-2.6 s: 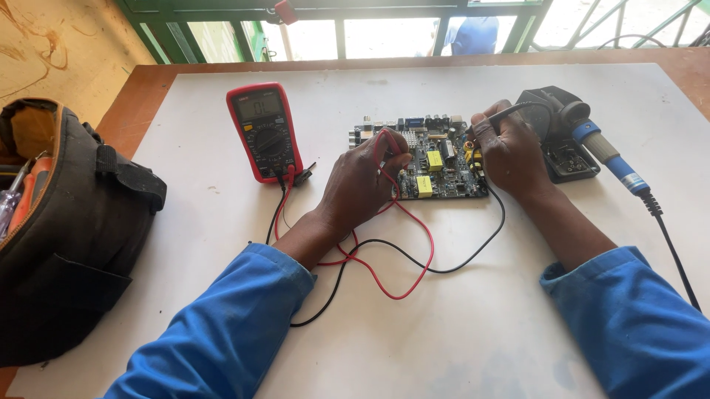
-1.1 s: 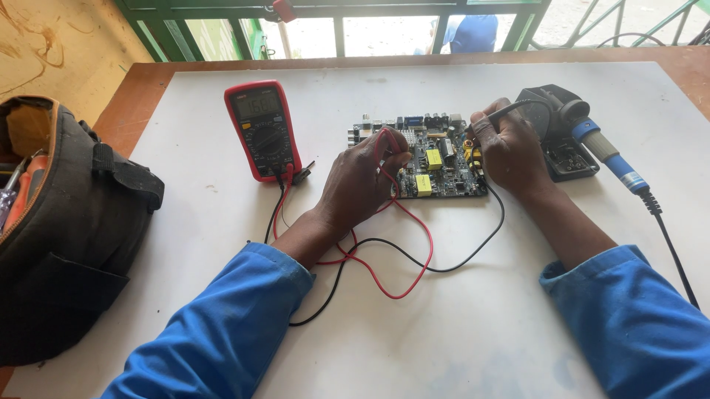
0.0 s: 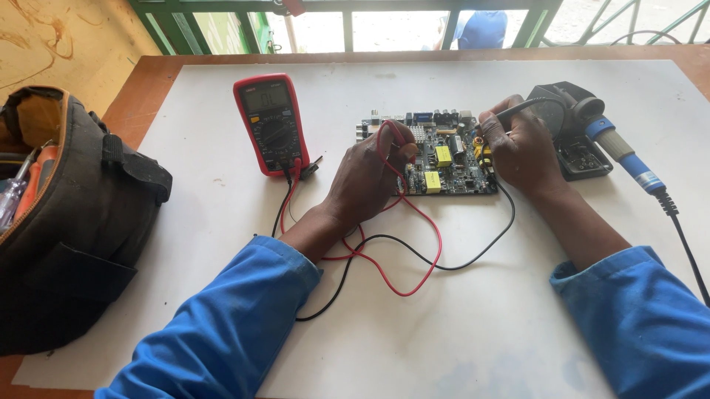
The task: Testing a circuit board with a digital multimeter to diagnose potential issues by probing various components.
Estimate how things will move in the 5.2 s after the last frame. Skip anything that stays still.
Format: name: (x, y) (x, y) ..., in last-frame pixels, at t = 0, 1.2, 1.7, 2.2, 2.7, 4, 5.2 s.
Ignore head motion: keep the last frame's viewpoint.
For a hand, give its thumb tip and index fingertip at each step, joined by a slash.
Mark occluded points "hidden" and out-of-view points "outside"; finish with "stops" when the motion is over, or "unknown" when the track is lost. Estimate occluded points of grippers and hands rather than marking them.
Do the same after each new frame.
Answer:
right hand: (490, 111)/(491, 120) (487, 106)/(480, 122) stops

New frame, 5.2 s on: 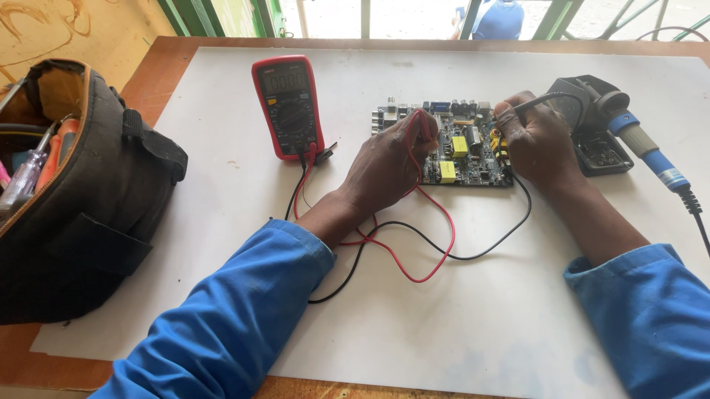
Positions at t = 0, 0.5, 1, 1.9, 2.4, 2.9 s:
black multimeter probe with lead: (514, 111) (513, 110) (524, 101) (487, 122) stops
right hand: (504, 109)/(496, 116) (505, 108)/(497, 117) (505, 100)/(497, 106) (465, 117)/(462, 114) stops

